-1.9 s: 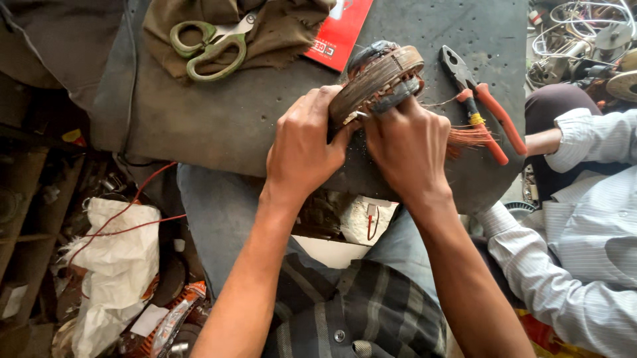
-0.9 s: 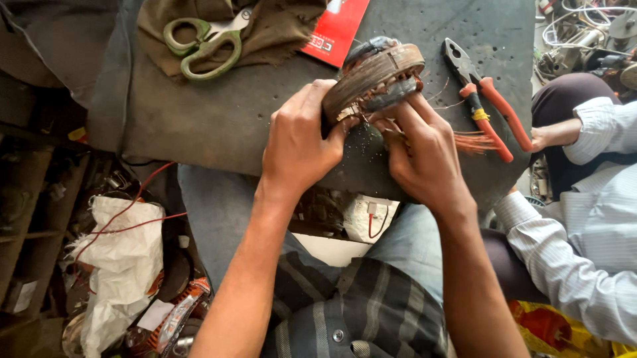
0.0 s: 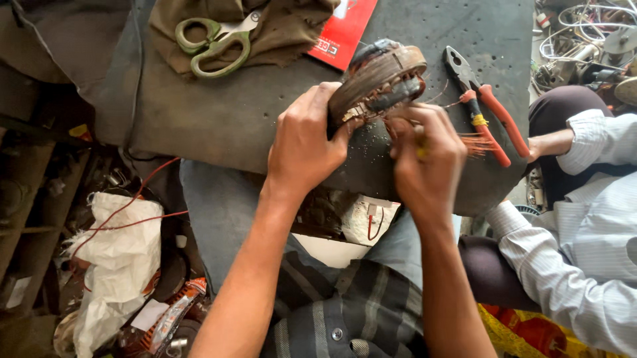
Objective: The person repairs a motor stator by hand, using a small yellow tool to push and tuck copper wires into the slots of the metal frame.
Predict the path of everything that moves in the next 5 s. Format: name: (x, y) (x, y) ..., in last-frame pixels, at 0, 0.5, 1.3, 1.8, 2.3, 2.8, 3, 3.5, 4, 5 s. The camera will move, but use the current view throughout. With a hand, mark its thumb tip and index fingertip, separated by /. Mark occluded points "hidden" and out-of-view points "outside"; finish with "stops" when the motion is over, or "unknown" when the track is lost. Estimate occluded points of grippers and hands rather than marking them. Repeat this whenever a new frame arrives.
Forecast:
round motor stator with copper windings: (380, 83) (381, 85) (382, 86) (380, 83) (388, 109) (378, 112) (378, 107) (390, 87) (393, 82) (393, 90)
small yellow screwdriver: (421, 151) (464, 129) (417, 141) (429, 146) (460, 166) (448, 120) (468, 147) (483, 165) (404, 144) (381, 146)
left hand: (353, 120)/(342, 89) (356, 119)/(346, 89) (354, 124)/(346, 90) (353, 120)/(341, 88) (343, 128)/(342, 103) (348, 125)/(338, 107) (352, 125)/(335, 103) (369, 114)/(354, 84) (369, 112)/(353, 82) (359, 123)/(358, 85)
right hand: (397, 122)/(396, 119) (445, 107)/(441, 116) (400, 122)/(435, 95) (413, 127)/(414, 121) (443, 142)/(447, 144) (427, 112)/(423, 94) (440, 128)/(436, 120) (468, 141)/(468, 131) (397, 134)/(390, 113) (371, 131)/(378, 121)

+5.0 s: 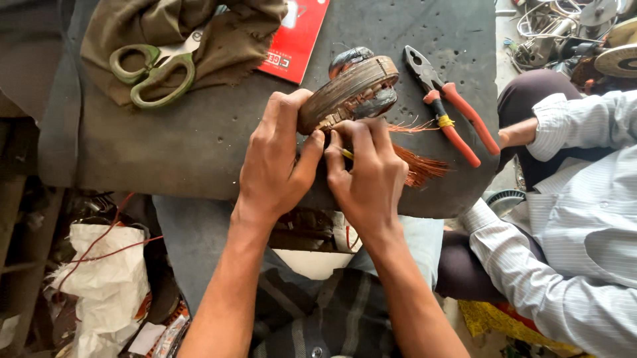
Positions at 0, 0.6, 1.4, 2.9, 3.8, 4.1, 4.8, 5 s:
small yellow screwdriver: (345, 153) (342, 155) (342, 151) (353, 153) (357, 163) (408, 173) (360, 172) (360, 169)
left hand: (317, 132)/(310, 93) (316, 130)/(310, 90) (319, 133)/(314, 90) (332, 127)/(317, 92) (322, 124)/(311, 91) (319, 120)/(304, 84) (326, 126)/(310, 85) (331, 135)/(315, 91)
right hand: (333, 138)/(339, 127) (334, 143)/(346, 121) (336, 134)/(345, 132) (346, 128)/(355, 130) (350, 136)/(354, 139) (399, 135)/(403, 140) (352, 179)/(359, 153) (350, 167)/(361, 144)

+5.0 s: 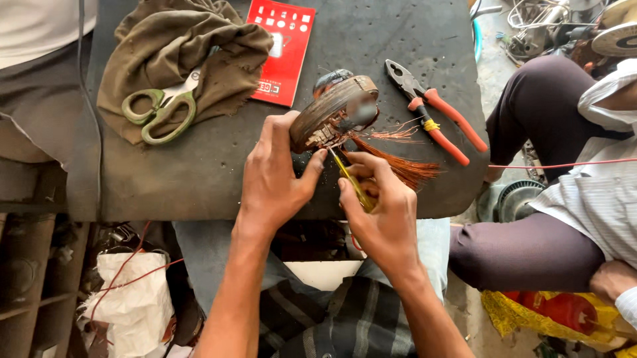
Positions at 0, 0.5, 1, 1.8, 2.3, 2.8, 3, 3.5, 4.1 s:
small yellow screwdriver: (352, 182) (347, 170) (350, 166) (342, 146) (403, 149) (351, 176) stops
right hand: (343, 181)/(351, 158) (340, 173)/(346, 154) (345, 169)/(349, 148) (338, 145)/(345, 138) (392, 150)/(383, 151) (342, 171)/(348, 158) (338, 165)/(341, 152) stops

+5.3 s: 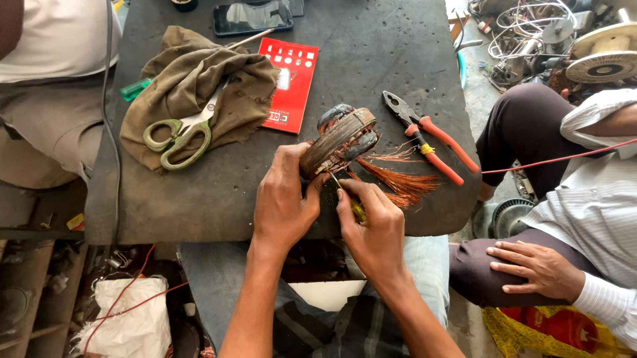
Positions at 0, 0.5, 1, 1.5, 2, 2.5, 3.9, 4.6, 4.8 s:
round motor stator with copper windings: (339, 142) (340, 141) (339, 140) (338, 140) (331, 127) (324, 120) (330, 120) stops
small yellow screwdriver: (351, 203) (350, 201) (349, 189) (352, 186) (347, 165) (341, 175) (328, 138) stops
left hand: (322, 174)/(308, 144) (323, 176)/(310, 147) (322, 174)/(309, 146) (323, 173)/(311, 146) (316, 159)/(301, 129) (315, 156)/(295, 121) (305, 158)/(300, 125) stops
right hand: (341, 193)/(344, 181) (342, 191)/(347, 183) (344, 179)/(349, 172) (343, 171)/(347, 163) (338, 154)/(344, 146) (332, 159)/(335, 142) (322, 145)/(335, 147) (319, 140)/(332, 138) (322, 138)/(330, 142)

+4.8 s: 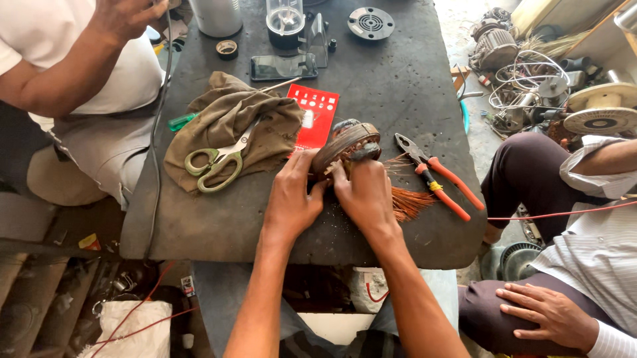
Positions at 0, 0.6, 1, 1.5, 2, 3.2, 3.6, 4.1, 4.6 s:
small yellow screwdriver: (346, 165) (347, 160) (350, 156) (356, 166) (357, 173) (376, 193) (348, 179) (390, 199) (341, 178)
right hand: (338, 163)/(344, 168) (334, 166)/(349, 160) (334, 156)/(345, 152) (340, 168)/(353, 166) (342, 164)/(354, 159) (368, 178)/(370, 173) (341, 177)/(345, 164) (379, 175)/(384, 166) (336, 177)/(339, 160)

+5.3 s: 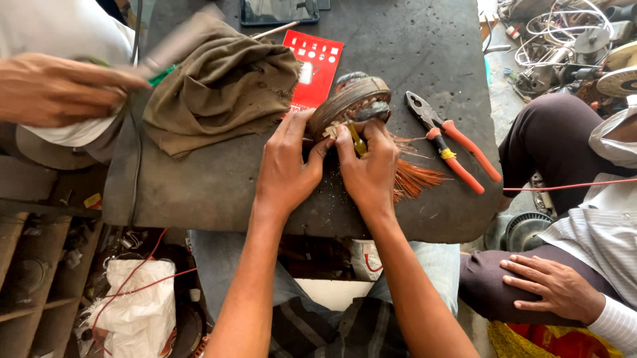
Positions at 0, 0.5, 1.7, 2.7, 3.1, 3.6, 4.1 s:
small yellow screwdriver: (356, 140) (352, 135) (357, 143) (388, 147) (411, 147) (444, 165) (401, 144)
right hand: (343, 128)/(350, 130) (339, 131)/(351, 120) (344, 145)/(348, 137) (373, 137)/(376, 133) (399, 137)/(405, 136) (432, 144)/(434, 142) (379, 139)/(397, 120)

